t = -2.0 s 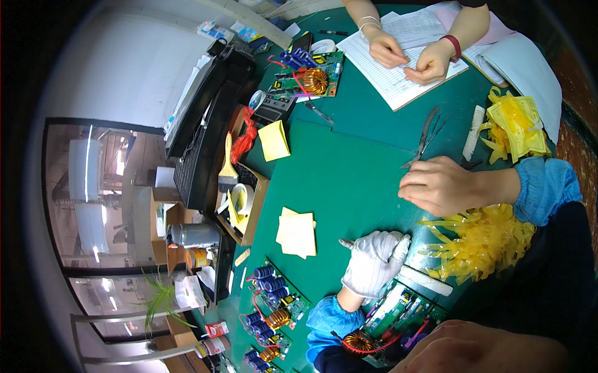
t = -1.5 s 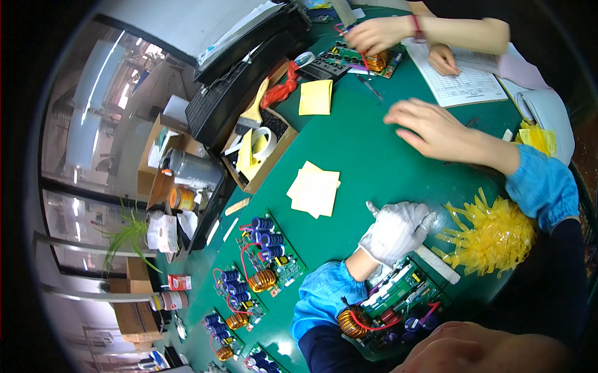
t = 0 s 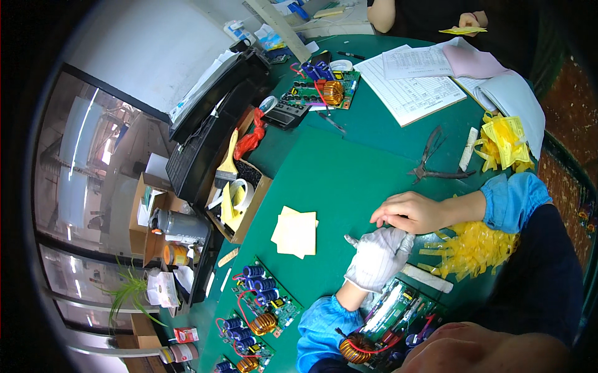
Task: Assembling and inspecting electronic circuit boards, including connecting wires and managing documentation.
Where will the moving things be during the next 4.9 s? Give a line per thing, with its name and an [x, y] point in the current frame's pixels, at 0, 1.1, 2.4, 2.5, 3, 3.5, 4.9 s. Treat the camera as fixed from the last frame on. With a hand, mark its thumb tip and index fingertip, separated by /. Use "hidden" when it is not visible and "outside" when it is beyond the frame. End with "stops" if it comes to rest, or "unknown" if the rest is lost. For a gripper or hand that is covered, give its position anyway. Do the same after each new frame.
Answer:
yellow paper booklet with handwriting: [462, 31] [462, 31] [462, 31] [462, 31] [410, 109] [374, 150] [345, 197]
left hand: [409, 239]/[404, 235] [410, 238]/[403, 238] [410, 238]/[401, 240] [410, 238]/[401, 241] [409, 236]/[400, 240] [387, 220]/[359, 196] [347, 214]/[338, 205]
right hand: [387, 218]/[375, 221] [386, 221]/[377, 224] [384, 221]/[376, 223] [385, 222]/[376, 224] [418, 117]/[419, 90] [386, 159]/[385, 139] [388, 210]/[378, 206]

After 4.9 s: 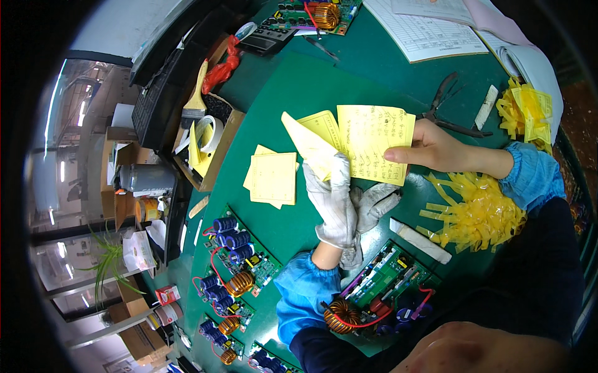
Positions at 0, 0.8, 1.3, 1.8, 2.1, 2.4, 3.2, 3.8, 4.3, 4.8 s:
yellow paper booklet with handwriting: [348, 145] [325, 142] [327, 142] [333, 137] [333, 130] [336, 128] [326, 114] [328, 113] [331, 112] [336, 112]
left hand: [337, 159]/[326, 146] [325, 153]/[321, 138] [325, 154]/[321, 139] [321, 155]/[316, 140] [308, 156]/[308, 141] [312, 156]/[318, 141] [318, 138]/[319, 134] [323, 139]/[323, 134] stops
right hand: [388, 159]/[375, 152] [393, 125]/[395, 130] [397, 113]/[395, 117] [399, 115]/[400, 121] [399, 108]/[402, 114] [399, 105]/[403, 112] [383, 92]/[381, 91] [380, 105]/[378, 94] [380, 103]/[379, 96] [381, 99]/[384, 95]

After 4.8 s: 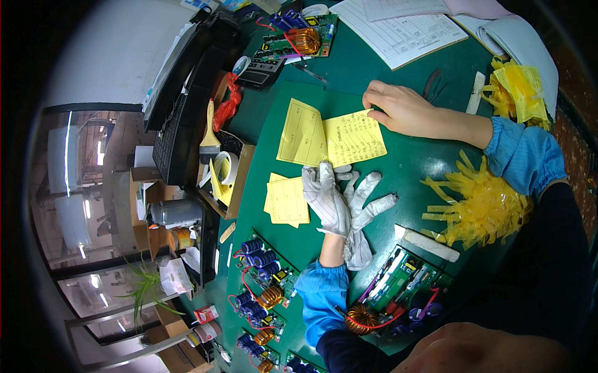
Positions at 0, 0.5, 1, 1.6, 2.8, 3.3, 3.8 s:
yellow paper booklet with handwriting: [329, 136] [330, 137] [337, 146] [318, 137] [337, 138] [340, 140] [332, 143]
left hand: [327, 163]/[325, 155] [326, 164]/[322, 154] [335, 171]/[329, 160] [312, 162]/[314, 156] [318, 163]/[322, 158] [320, 162]/[323, 157] [314, 166]/[320, 155]
right hand: [373, 112]/[375, 107] [362, 103]/[364, 111] [353, 100]/[346, 118] [370, 103]/[358, 102] [387, 131]/[380, 122] [374, 167]/[368, 129] [379, 157]/[359, 148]

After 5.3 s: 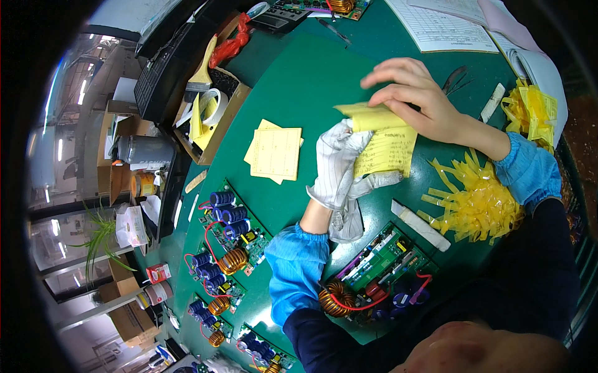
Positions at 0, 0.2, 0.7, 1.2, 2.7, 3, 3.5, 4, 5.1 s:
yellow paper booklet with handwriting: [381, 138] [377, 137] [386, 140] [381, 104] [385, 52] [367, 35] [371, 46] [362, 49] [383, 47]
left hand: [371, 133]/[370, 127] [360, 129]/[357, 120] [360, 127]/[348, 111] [347, 118]/[348, 112] [362, 122]/[360, 119] [360, 122]/[360, 120] [359, 123]/[359, 121] [366, 124]/[364, 120] [265, 254]/[278, 235]
right hand: [387, 99]/[370, 85] [380, 129]/[363, 107] [381, 119]/[380, 116] [386, 77]/[376, 76] [368, 72]/[365, 47] [377, 51]/[351, 40] [385, 52]/[381, 46] [383, 53]/[390, 45] [420, 165]/[406, 151]

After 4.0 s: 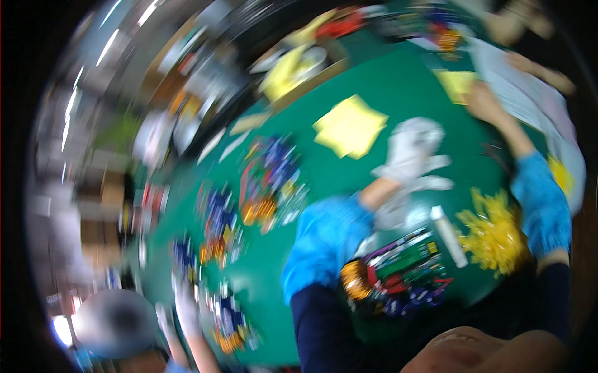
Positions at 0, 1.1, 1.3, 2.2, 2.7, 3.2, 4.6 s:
yellow paper booklet with handwriting: [455, 86] [473, 85] stops
left hand: [447, 140]/[444, 138] [314, 207]/[332, 197] [325, 229]/[329, 217] [325, 226]/[329, 219] [329, 225]/[335, 219] [322, 223]/[329, 217] [321, 223]/[326, 215]
right hand: [468, 97]/[476, 94] [474, 191]/[468, 175] [472, 211]/[466, 196] unknown

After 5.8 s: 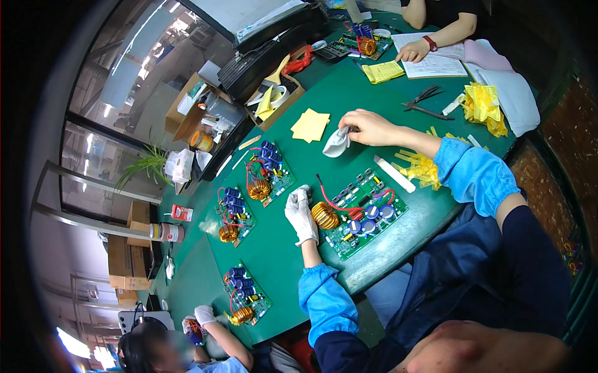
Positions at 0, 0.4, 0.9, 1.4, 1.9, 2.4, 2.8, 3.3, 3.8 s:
white work glove: [338, 141] [335, 158] [353, 129] [351, 152] [330, 153] [333, 126] [333, 137] [334, 133] [335, 153]
left hand: [302, 189]/[306, 187] [312, 165]/[303, 153] [314, 141]/[314, 139] [327, 143]/[333, 146] [323, 146]/[325, 143] [349, 143]/[347, 138] [373, 143]/[365, 145] [350, 148]/[343, 148] [378, 162]/[372, 165]
right hand: [349, 138]/[343, 131] [348, 154]/[344, 145] [348, 121]/[349, 118] [341, 127]/[339, 123] [332, 162]/[335, 159] [347, 118]/[336, 126] [344, 150]/[332, 141] [330, 140]/[323, 142] [323, 142]/[310, 148]

